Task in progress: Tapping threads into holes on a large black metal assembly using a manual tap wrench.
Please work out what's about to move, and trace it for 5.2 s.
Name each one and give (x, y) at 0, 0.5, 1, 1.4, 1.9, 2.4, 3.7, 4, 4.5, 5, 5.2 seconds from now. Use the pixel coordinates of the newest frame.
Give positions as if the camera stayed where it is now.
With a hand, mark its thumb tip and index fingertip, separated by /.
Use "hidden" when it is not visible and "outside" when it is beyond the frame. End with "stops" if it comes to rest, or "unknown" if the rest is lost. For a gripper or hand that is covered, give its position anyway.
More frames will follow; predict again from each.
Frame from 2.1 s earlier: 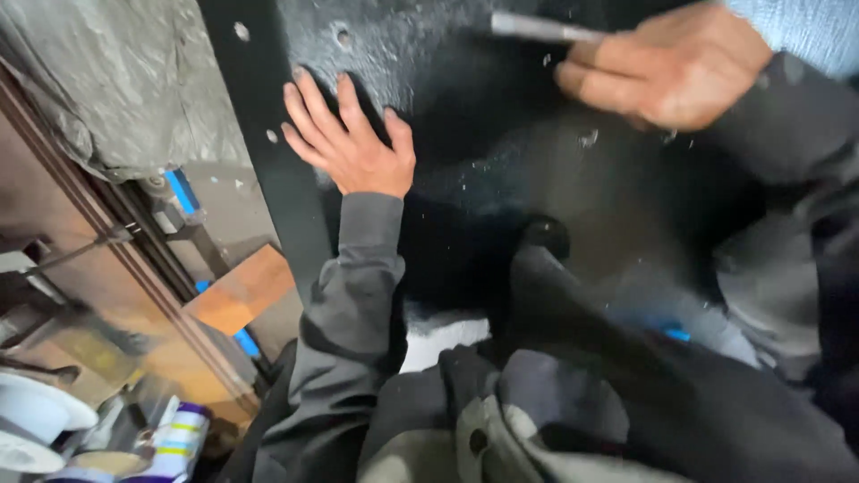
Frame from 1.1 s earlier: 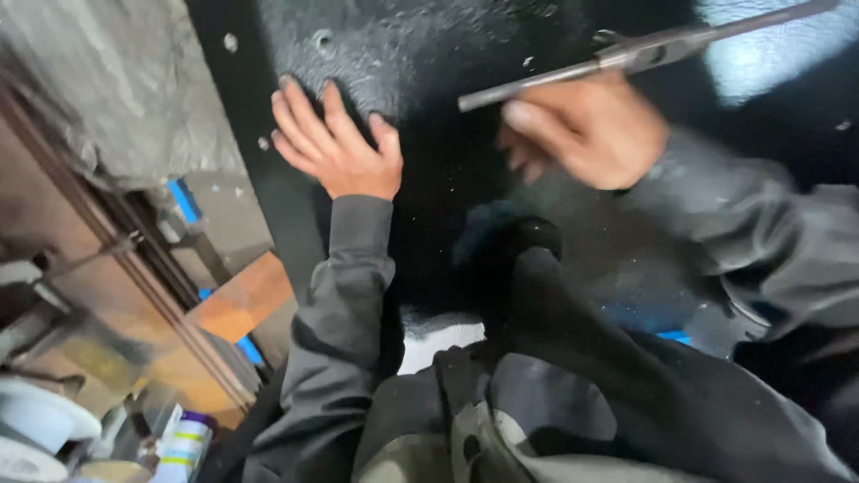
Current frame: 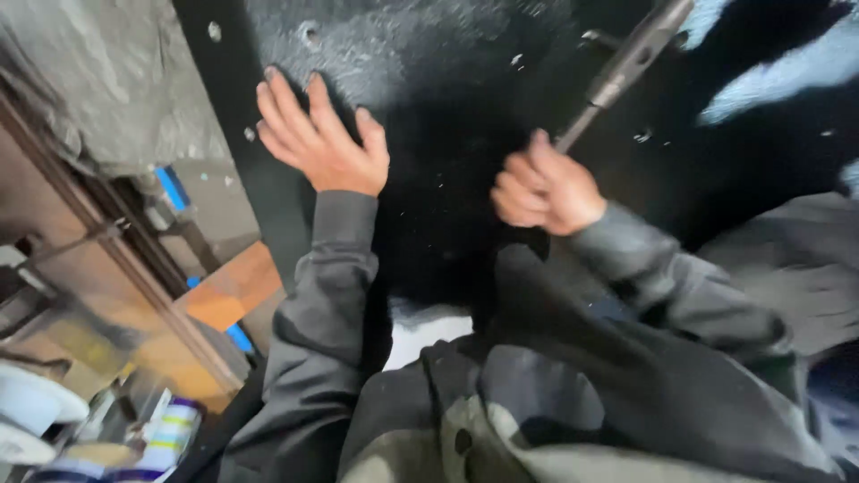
steel tap wrench with tap: (642, 54) (637, 77) (632, 102) (665, 69) (659, 37) (524, 11) (496, 7) (499, 85) (482, 131) (686, 189) (708, 192)
left hand: (364, 116)/(315, 84) (364, 122)/(319, 89) (362, 121)/(317, 87) (362, 119)/(316, 87) (360, 116)/(314, 84) (457, 84)/(436, 48) (486, 56)/(475, 56) (511, 131)/(497, 143) (519, 176)/(511, 183) (602, 245)/(600, 222) (595, 199)/(600, 182)
right hand: (546, 150)/(548, 191) (579, 201)/(579, 201) (582, 100)/(610, 60) (642, 96)/(682, 33) (629, 107)/(692, 41) (560, 134)/(570, 100) (649, 68)/(662, 57) (614, 127)/(641, 65) (524, 248)/(528, 225) (656, 184)/(661, 184) (680, 185)/(683, 184)

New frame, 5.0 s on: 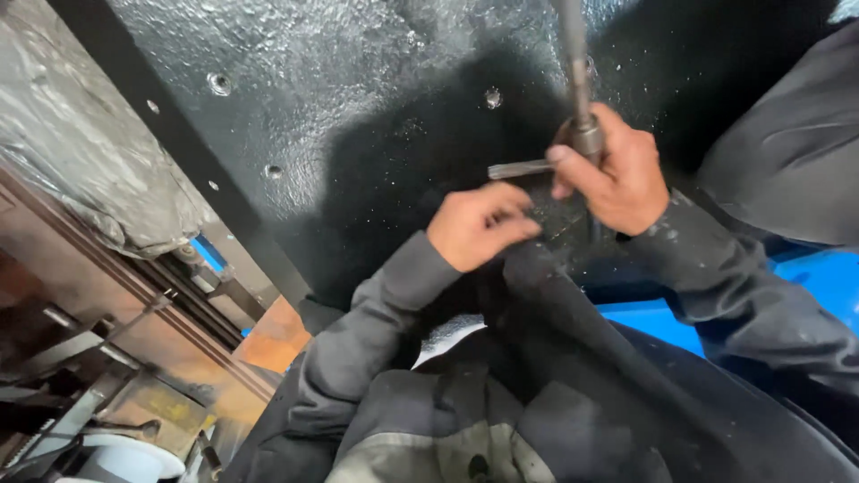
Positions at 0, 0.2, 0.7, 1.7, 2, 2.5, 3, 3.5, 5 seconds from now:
steel tap wrench with tap: (587, 145) (603, 144) (622, 161) (693, 33) (639, 82) (639, 120) (646, 95) (616, 93) (615, 108)
left hand: (529, 222)/(524, 199) (499, 179)/(506, 159) (479, 192)/(476, 194) (239, 138)/(177, 123) (245, 142)/(186, 126) (248, 140)/(191, 122) (248, 140)/(186, 123) (247, 144)/(186, 128) (248, 147)/(189, 131)
right hand: (552, 149)/(562, 145) (570, 144)/(577, 141) (577, 184)/(597, 163) (648, 42)/(669, 28) (622, 104)/(649, 64) (631, 116)/(614, 109) (617, 103)/(641, 96) (625, 112)/(608, 81) (630, 101)/(658, 61)

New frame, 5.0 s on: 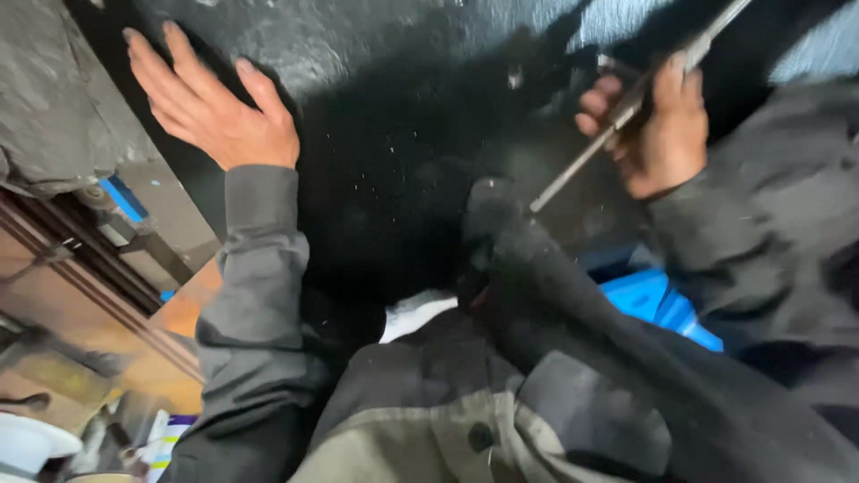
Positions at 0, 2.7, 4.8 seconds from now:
steel tap wrench with tap: (656, 85) (660, 62) (636, 105)
left hand: (245, 71)/(175, 37) (634, 164)/(669, 115) (581, 142)/(544, 142)
right hand: (678, 76)/(707, 41) (747, 2)/outside (694, 63)/(698, 70)

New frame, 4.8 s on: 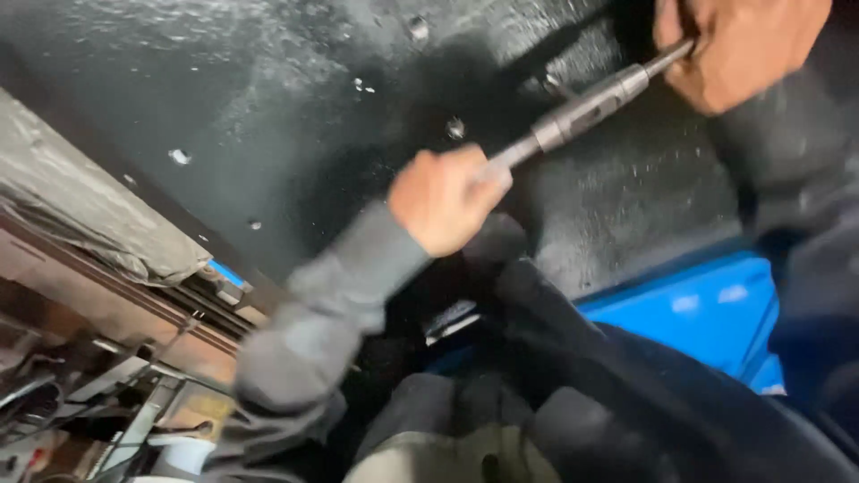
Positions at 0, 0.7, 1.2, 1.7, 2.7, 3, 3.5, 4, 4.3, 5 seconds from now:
steel tap wrench with tap: (592, 109) (556, 105) (551, 63) outside (522, 199) (509, 218) (563, 188) (546, 206) (489, 197) (435, 100)
left hand: (521, 177)/(491, 180) (348, 43)/(390, 69) outside outside outside/(516, 1) (691, 109)/(650, 127) (700, 138)/(679, 112) outside (319, 186)/(340, 167) outside/(48, 172)
right hand: (666, 31)/(675, 37) (612, 134)/(652, 126) (483, 143)/(478, 168) (561, 79)/(544, 107) (493, 248)/(488, 261) (409, 226)/(404, 239) (448, 218)/(435, 230) (487, 280)/(510, 309) (620, 118)/(594, 153) (330, 268)/(308, 257)

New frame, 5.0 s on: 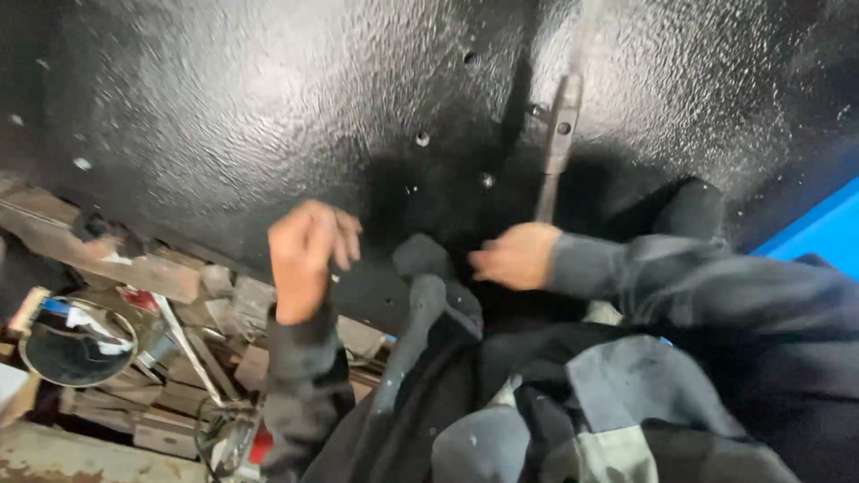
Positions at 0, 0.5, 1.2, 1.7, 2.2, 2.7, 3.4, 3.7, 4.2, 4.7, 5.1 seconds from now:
steel tap wrench with tap: (562, 126) (446, 123) (565, 157) (566, 182) (557, 165) (565, 156) (709, 223) (724, 269) (702, 256) (634, 224) (656, 107)
left hand: (337, 216)/(358, 228) (302, 143)/(292, 130) (314, 131)/(306, 117) (316, 130)/(309, 118) (317, 137)/(309, 123) (315, 134)/(306, 119) (532, 172)/(551, 136) (551, 311)/(573, 287) (404, 41)/(401, 50) (520, 235)/(520, 252) (367, 127)/(365, 116)
right hand: (498, 273)/(482, 267) (458, 210)/(458, 129) (554, 179)/(586, 107) (568, 155)/(553, 145) (539, 193)/(564, 139) (568, 138)/(588, 118) (691, 260)/(701, 244) (709, 321)/(655, 260) (681, 271)/(664, 237) (614, 235)/(607, 210) (624, 118)/(646, 70)

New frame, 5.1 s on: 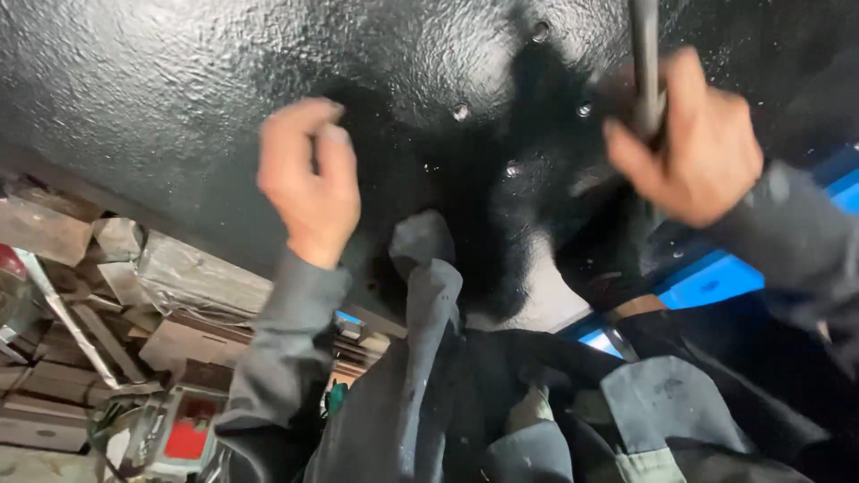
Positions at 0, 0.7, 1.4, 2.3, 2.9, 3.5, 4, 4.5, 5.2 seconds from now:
steel tap wrench with tap: (650, 121) (612, 57) (629, 98) (574, 64) (594, 19) (615, 73) (568, 67) outside outside
left hand: (332, 129)/(330, 115) (217, 71)/(162, 44) (236, 69)/(188, 41) (214, 76)/(162, 53) (213, 75)/(164, 51) (212, 59)/(160, 33) (207, 48)/(157, 22) (188, 40)/(140, 16) (187, 31)/(135, 1)
right hand: (615, 131)/(642, 81) (599, 62)/(600, 31) (609, 104)/(595, 95) (598, 103)/(543, 65) (584, 33)/outside (580, 74)/(584, 50) (555, 89)/(561, 72) (533, 20)/outside (544, 30)/outside

